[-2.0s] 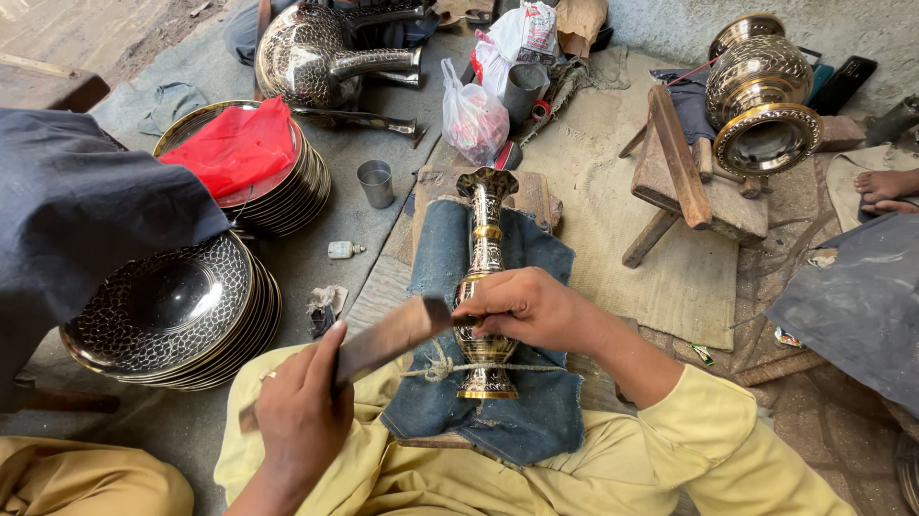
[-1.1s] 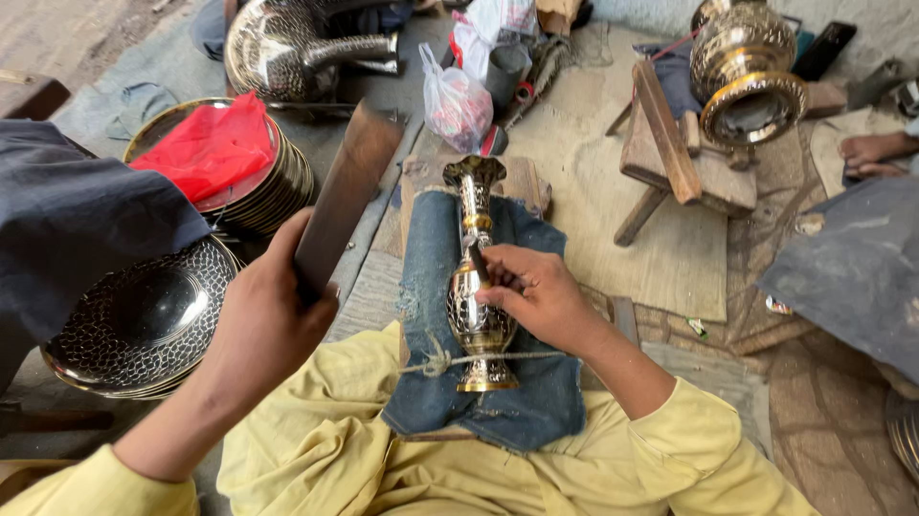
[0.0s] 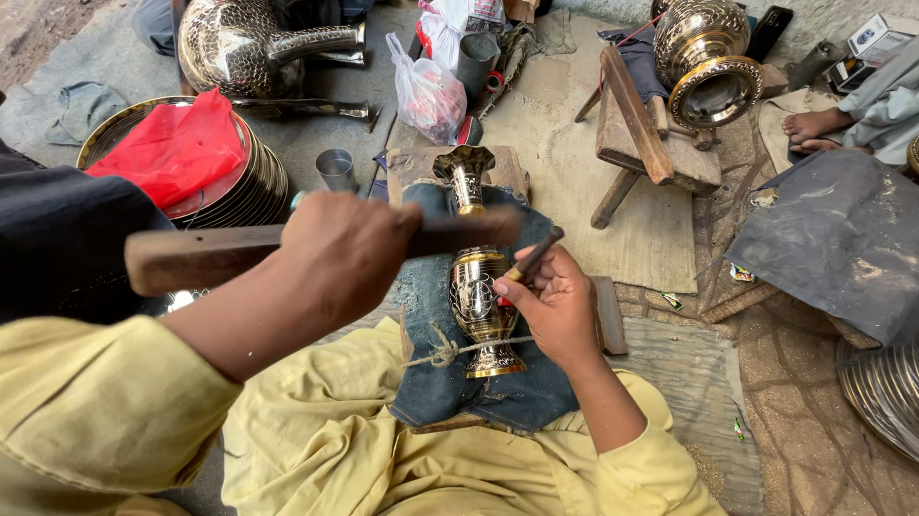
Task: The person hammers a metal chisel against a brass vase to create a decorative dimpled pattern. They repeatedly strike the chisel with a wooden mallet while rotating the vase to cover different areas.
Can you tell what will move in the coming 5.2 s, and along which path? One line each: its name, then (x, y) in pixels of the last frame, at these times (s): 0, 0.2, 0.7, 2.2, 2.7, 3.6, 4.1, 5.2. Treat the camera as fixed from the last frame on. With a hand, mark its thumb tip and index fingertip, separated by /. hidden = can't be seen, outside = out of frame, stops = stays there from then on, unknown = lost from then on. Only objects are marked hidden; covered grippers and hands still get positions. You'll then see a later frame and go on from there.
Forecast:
wooden mallet stick: (327, 244) (293, 256) (322, 274) (331, 268) (431, 199) (303, 328) (389, 230) (409, 215)
metal chisel with red tip: (528, 262) (509, 257) (489, 265) (488, 265) (539, 269) (497, 273) (522, 269) (524, 269)
left hand: (390, 238)/(398, 235) (359, 244)/(365, 241) (338, 279)/(365, 202) (336, 283)/(356, 207) (469, 208)/(484, 187) (322, 327)/(347, 265) (391, 234)/(432, 168) (363, 240)/(410, 182)
right hand: (500, 284)/(518, 258) (492, 286)/(501, 262) (480, 291)/(482, 270) (487, 293)/(483, 262) (507, 282)/(529, 268) (495, 298)/(488, 270) (497, 288)/(511, 266) (496, 292)/(516, 278)

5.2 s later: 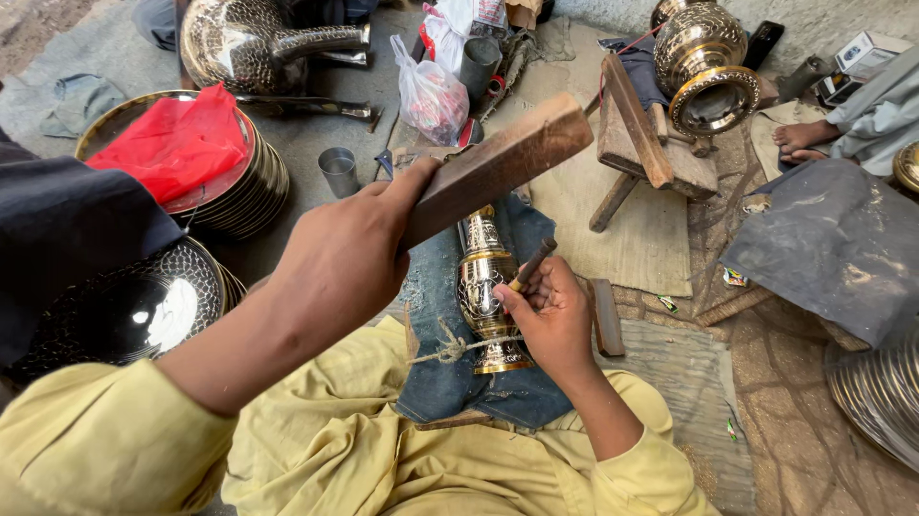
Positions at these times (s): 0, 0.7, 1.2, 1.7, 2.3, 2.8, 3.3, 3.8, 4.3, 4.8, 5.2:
wooden mallet stick: (424, 208) (359, 327) (355, 332) (344, 252) (347, 238) (351, 280) (354, 280) (392, 314) (366, 321) (355, 326) (388, 310)
metal chisel with red tip: (527, 268) (494, 287) (506, 267) (520, 276) (543, 291) (513, 291) (524, 294) (543, 285) (562, 277) (580, 269) (528, 269)
left hand: (378, 229)/(426, 175) (357, 345)/(355, 273) (351, 358)/(352, 294) (383, 250)/(427, 185) (423, 242)/(452, 189) (379, 290)/(428, 219) (361, 289)/(400, 225) (372, 319)/(420, 250) (382, 328)/(435, 269) (409, 370)/(389, 307) (379, 364)/(369, 289)
right hand: (499, 289)/(519, 276) (492, 302)/(487, 278) (496, 295)/(494, 267) (501, 294)/(513, 272) (511, 300)/(535, 292) (498, 297)/(512, 293) (498, 299)/(514, 296) (501, 304)/(508, 292) (495, 313)/(498, 299) (553, 279)/(568, 258) (514, 293)/(518, 263)

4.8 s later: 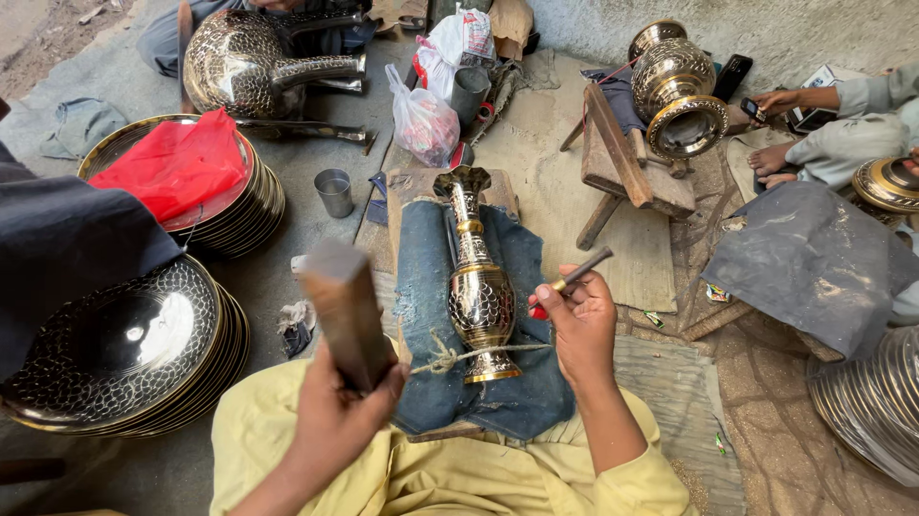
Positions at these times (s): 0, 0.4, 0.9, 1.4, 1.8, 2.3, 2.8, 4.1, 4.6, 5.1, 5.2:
wooden mallet stick: (352, 333) (383, 318) (322, 379) (388, 293) (418, 268) (421, 289) (435, 249) (407, 236) (424, 162) (480, 150) (462, 149)
metal chisel with red tip: (569, 280) (519, 279) (492, 287) (513, 284) (522, 277) (518, 286) (515, 284) (512, 240) (515, 246) (534, 254) (535, 252)
left hand: (404, 376)/(385, 314) (374, 372)/(365, 298) (334, 373)/(343, 319) (380, 316)/(393, 246) (412, 279)/(440, 209) (394, 317)/(416, 254) (403, 296)/(420, 226) (386, 270)/(406, 223) (447, 172)/(468, 169) (495, 167)/(504, 165) (505, 167)/(513, 164)
right hand: (543, 289)/(557, 269) (505, 303)/(509, 274) (497, 304)/(492, 289) (497, 305)/(496, 285) (506, 302)/(510, 282) (506, 312)/(514, 301) (499, 307)/(510, 286) (496, 262)/(503, 227) (498, 267)/(508, 243) (505, 265)/(527, 255) (505, 265)/(529, 256)

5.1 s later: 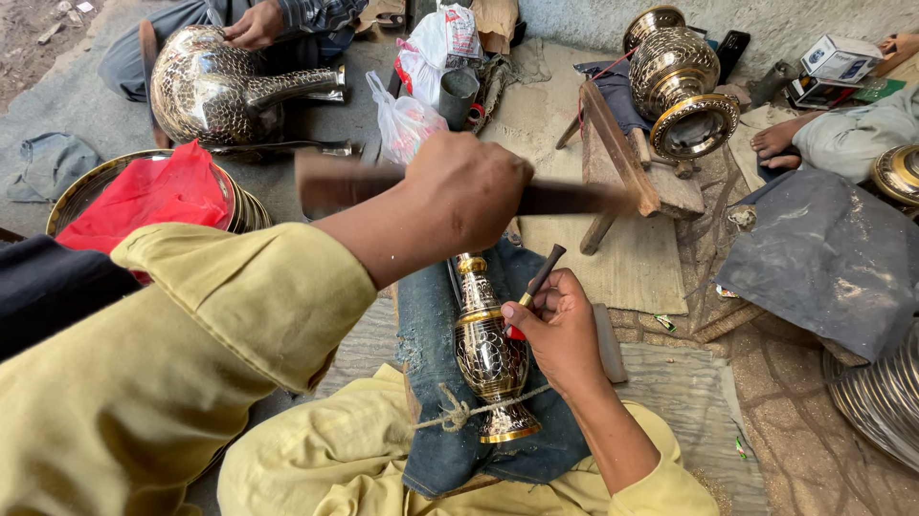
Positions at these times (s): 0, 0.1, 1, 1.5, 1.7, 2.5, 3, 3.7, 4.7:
wooden mallet stick: (467, 192) (447, 195) (484, 192) (331, 286) (342, 303) (357, 342) (367, 212) (340, 327) (360, 250)
metal chisel with red tip: (534, 290) (535, 288) (527, 284) (480, 281) (467, 286) (505, 270) (501, 272) (484, 288) (509, 274)
left hand: (485, 211)/(494, 204) (496, 212)/(504, 205) (467, 212)/(488, 194) (347, 299)/(374, 242) (345, 325)/(354, 259) (373, 387)/(348, 322) (378, 247)/(382, 176) (342, 349)/(361, 269) (376, 276)/(377, 200)
right hand: (504, 304)/(528, 291) (505, 305)/(530, 293) (496, 306)/(517, 290) (477, 313)/(472, 294) (475, 317)/(466, 295) (495, 302)/(489, 269) (491, 303)/(491, 271) (491, 319)/(471, 291) (506, 306)/(496, 270)

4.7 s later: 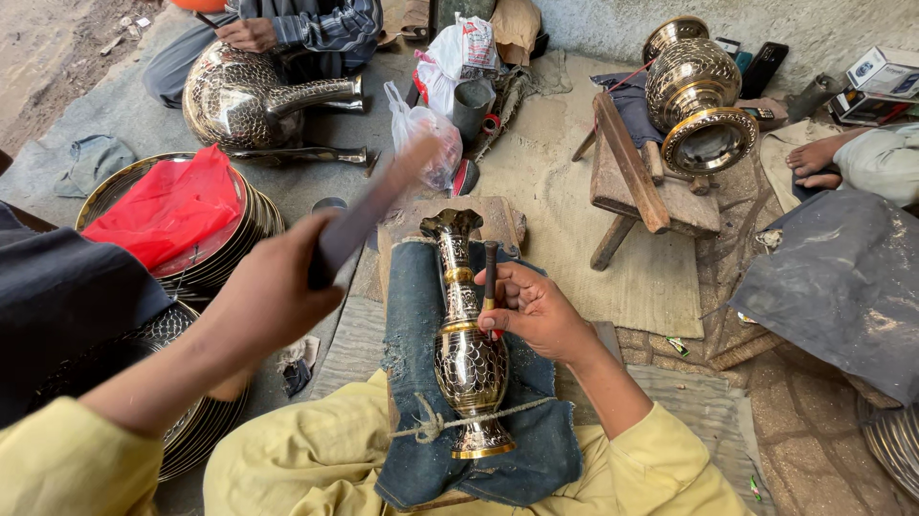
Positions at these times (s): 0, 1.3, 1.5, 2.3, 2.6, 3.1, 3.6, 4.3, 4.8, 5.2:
wooden mallet stick: (327, 258) (288, 292) (260, 305) (402, 209) (443, 213) (425, 246) (390, 212) (268, 344) (337, 290) (332, 348)
metal chisel with red tip: (490, 287) (497, 291) (489, 292) (520, 302) (536, 320) (544, 331) (520, 303) (493, 295) (483, 299) (472, 327)
left hand: (343, 284)/(348, 209) (339, 297)/(351, 298) (312, 306)/(343, 292) (428, 219)/(452, 206) (501, 256)/(507, 246) (496, 292)/(494, 263) (433, 225)/(452, 216) (299, 340)/(335, 319) (325, 318)/(357, 254) (332, 375)/(342, 306)
right hand: (484, 320)/(477, 282) (482, 322)/(486, 283) (478, 321)/(477, 287) (493, 319)/(510, 303) (501, 324)/(528, 320) (502, 333)/(526, 329) (485, 322)/(508, 306) (481, 329)/(480, 288) (478, 336)/(472, 307) (487, 349)/(471, 334)

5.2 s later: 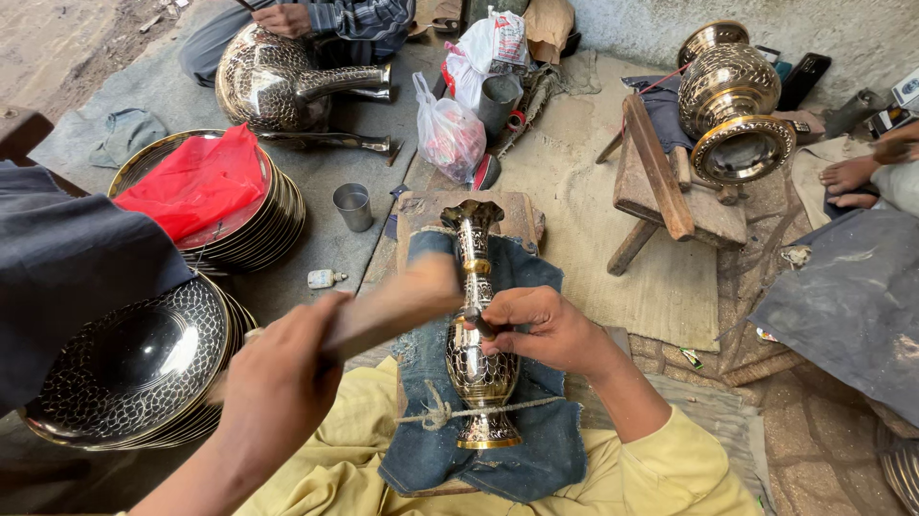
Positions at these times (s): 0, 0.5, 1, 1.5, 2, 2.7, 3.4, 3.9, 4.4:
wooden mallet stick: (337, 333) (335, 247) (333, 270) (405, 223) (418, 213) (326, 282) (366, 273) (347, 307) (484, 259)
metal chisel with red tip: (480, 324) (503, 287) (518, 297) (529, 305) (543, 317) (523, 304) (501, 302) (537, 318) (577, 350)
left hand: (335, 359)/(351, 291) (351, 293)/(347, 230) (355, 268)/(387, 257) (395, 236)/(429, 218) (473, 232)/(482, 230) (357, 281)/(382, 250) (358, 300)/(385, 236) (357, 301)/(388, 273) (561, 328)/(560, 309)
right hand: (494, 348)/(479, 331) (497, 327)/(488, 288) (498, 326)/(506, 289) (500, 325)/(517, 299) (510, 329)/(534, 317) (494, 327)/(513, 300) (488, 333)/(489, 306) (507, 339)/(521, 317) (525, 347)/(551, 343)

